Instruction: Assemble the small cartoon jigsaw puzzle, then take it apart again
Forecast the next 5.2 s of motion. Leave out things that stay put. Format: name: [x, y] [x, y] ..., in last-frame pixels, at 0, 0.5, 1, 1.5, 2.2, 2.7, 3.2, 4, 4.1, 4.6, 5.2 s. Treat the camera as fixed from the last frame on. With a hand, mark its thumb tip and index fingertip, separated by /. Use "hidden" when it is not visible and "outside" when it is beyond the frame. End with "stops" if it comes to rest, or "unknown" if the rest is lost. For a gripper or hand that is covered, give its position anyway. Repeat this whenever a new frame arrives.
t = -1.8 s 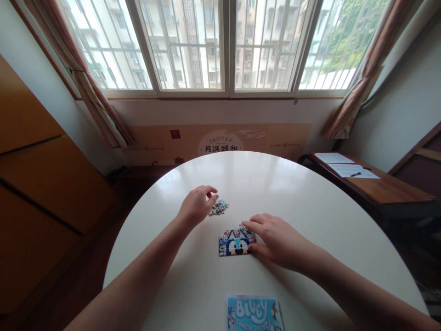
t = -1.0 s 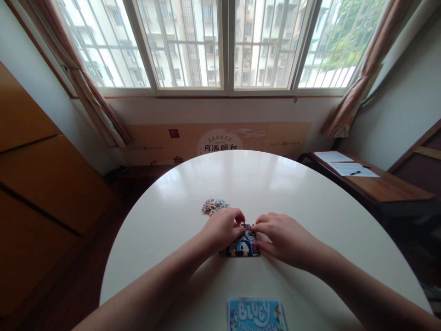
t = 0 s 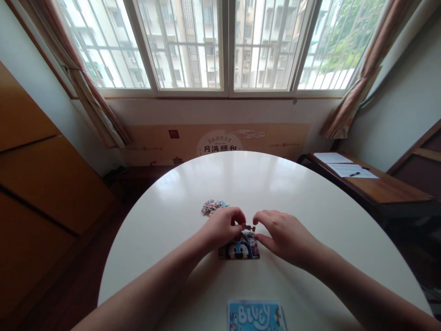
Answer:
small jigsaw piece: [247, 227] [238, 214] [209, 199] hidden hidden hidden hidden hidden hidden hidden hidden
small jigsaw piece: [253, 229] [252, 225] [254, 222] [251, 216] [247, 217] [213, 197] hidden hidden hidden hidden hidden
small jigsaw piece: hidden hidden hidden hidden hidden hidden hidden [229, 235] [230, 235] [233, 236] [207, 195]
left hand: [241, 228]/[244, 227] [235, 212]/[237, 212] [210, 198]/[209, 198] [231, 203]/[231, 206] [241, 216]/[242, 219] [209, 198]/[208, 201] [206, 193]/[206, 195] [226, 240]/[228, 243] [226, 238]/[227, 242] [229, 239]/[233, 238] [205, 196]/[205, 197]
right hand: [259, 235]/[255, 228] [257, 225]/[256, 229] [262, 221]/[260, 225] [259, 217]/[256, 219] [258, 218]/[253, 217] [260, 220]/[253, 221] [260, 223]/[254, 223] [253, 256]/[241, 252] [254, 256]/[240, 250] [255, 259]/[247, 255] [259, 259]/[253, 258]

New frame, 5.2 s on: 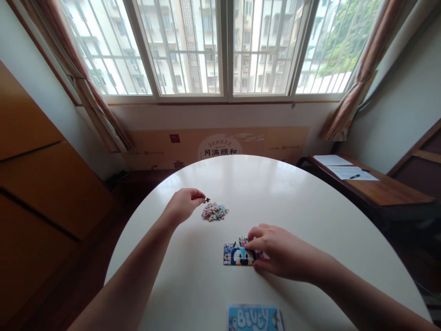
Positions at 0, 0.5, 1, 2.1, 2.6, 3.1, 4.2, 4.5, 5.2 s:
partly assembled cartoon jigsaw puzzle: [242, 255] [242, 254] [240, 247] [245, 243] [246, 243] [245, 242] [244, 247] stops
small jigsaw piece: hidden hidden hidden [242, 231] [242, 231] [242, 231] [244, 234] [243, 231] [213, 208]
left hand: [205, 200]/[206, 201] [208, 203]/[209, 204] [237, 230]/[238, 229] [241, 235]/[243, 232] [241, 235]/[242, 232] [240, 235]/[242, 232] [241, 232]/[244, 232] [239, 229]/[242, 228] [211, 207]/[212, 208]
right hand: [258, 263]/[253, 262] [257, 263]/[251, 261] [255, 256]/[246, 250] unknown

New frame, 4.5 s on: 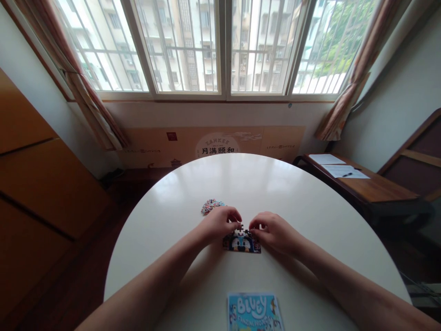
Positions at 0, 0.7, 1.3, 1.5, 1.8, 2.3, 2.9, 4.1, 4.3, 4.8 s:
small jigsaw piece: [241, 226] [212, 205] hidden hidden hidden hidden hidden hidden hidden hidden
small jigsaw piece: hidden hidden [247, 228] [246, 229] [246, 229] [212, 199] hidden hidden hidden hidden
small jigsaw piece: hidden hidden hidden hidden [254, 230] [254, 230] [252, 231] [249, 226] [248, 224] [218, 196]
left hand: [237, 224]/[240, 223] [210, 204]/[211, 204] [244, 227]/[243, 228] [244, 228]/[243, 230] [243, 228]/[241, 231] [209, 199]/[207, 204] [219, 200]/[219, 204] [243, 226]/[244, 229] [244, 224]/[245, 228] [215, 197]/[215, 202]
right hand: [254, 231]/[250, 232] [255, 229]/[252, 232] [255, 228]/[251, 231] [253, 229]/[248, 230] [258, 232]/[246, 226] [255, 229]/[248, 224] [258, 231]/[247, 223] [255, 233]/[246, 207] [254, 232]/[247, 206] [255, 232]/[250, 230]

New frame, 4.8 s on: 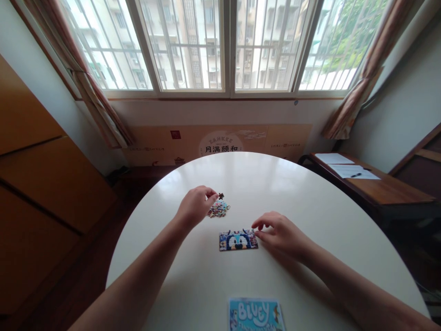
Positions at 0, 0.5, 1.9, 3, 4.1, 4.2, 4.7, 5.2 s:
small jigsaw piece: [220, 196] [211, 201] hidden hidden hidden hidden hidden hidden
small jigsaw piece: hidden hidden [234, 232] [218, 202] hidden hidden hidden hidden
left hand: [217, 197]/[217, 201] [210, 199]/[209, 206] [233, 235]/[236, 233] [217, 204]/[218, 205] [238, 228]/[240, 225] [239, 232]/[242, 231] stops
right hand: [258, 233]/[253, 231] [258, 236]/[251, 235] [256, 249]/[246, 248] stops

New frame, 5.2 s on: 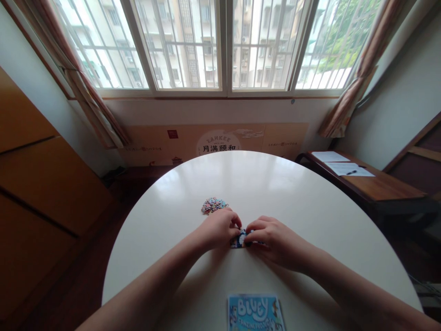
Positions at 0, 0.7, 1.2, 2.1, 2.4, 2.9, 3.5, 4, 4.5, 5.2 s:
small jigsaw piece: [242, 231] [240, 227] [212, 199] hidden hidden hidden hidden hidden hidden hidden
small jigsaw piece: hidden hidden hidden [240, 230] [240, 230] [221, 198] hidden hidden hidden hidden
left hand: [237, 232]/[241, 232] [237, 225]/[240, 225] [210, 199]/[211, 198] [236, 232]/[240, 232] [235, 233]/[239, 231] [217, 202]/[220, 201] [211, 195]/[211, 196] [241, 232]/[244, 229] [243, 235]/[244, 231] [240, 226]/[243, 225]

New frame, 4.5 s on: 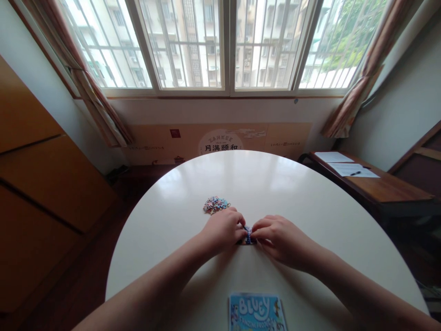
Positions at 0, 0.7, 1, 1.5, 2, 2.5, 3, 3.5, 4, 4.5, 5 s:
small jigsaw piece: [247, 230] [245, 226] [215, 194] [216, 199] hidden hidden hidden hidden hidden hidden hidden
small jigsaw piece: hidden hidden hidden [251, 230] [251, 230] [254, 229] [248, 224] [220, 197] hidden hidden hidden
left hand: [245, 234]/[245, 230] [241, 226]/[245, 225] [214, 195]/[215, 193] [216, 196]/[214, 198] [236, 231]/[233, 229] [234, 236]/[229, 233] [248, 231]/[249, 226] [215, 197]/[217, 196] [214, 197]/[215, 194] [223, 231]/[227, 227] [230, 236]/[232, 233]
right hand: [258, 241]/[249, 244] [259, 241]/[250, 244] [258, 242]/[250, 246] [258, 241]/[250, 245] [258, 229]/[252, 223] [258, 228]/[254, 228] [255, 228]/[252, 225] [259, 227]/[251, 212] [258, 232]/[249, 228] [256, 249]/[247, 251] [256, 246]/[249, 248]

